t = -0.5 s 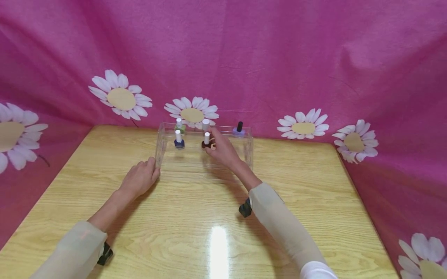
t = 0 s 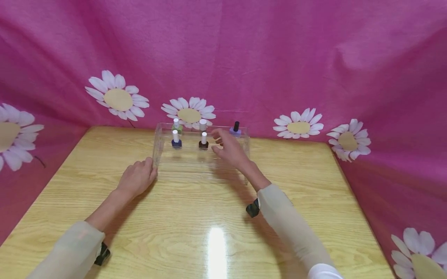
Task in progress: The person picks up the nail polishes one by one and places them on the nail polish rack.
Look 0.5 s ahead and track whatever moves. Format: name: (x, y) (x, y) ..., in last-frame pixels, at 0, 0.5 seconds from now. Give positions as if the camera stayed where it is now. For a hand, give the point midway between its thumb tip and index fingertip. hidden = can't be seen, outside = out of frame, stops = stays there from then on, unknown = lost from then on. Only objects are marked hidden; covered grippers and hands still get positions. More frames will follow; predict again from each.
right hand: (215, 141) (229, 143)

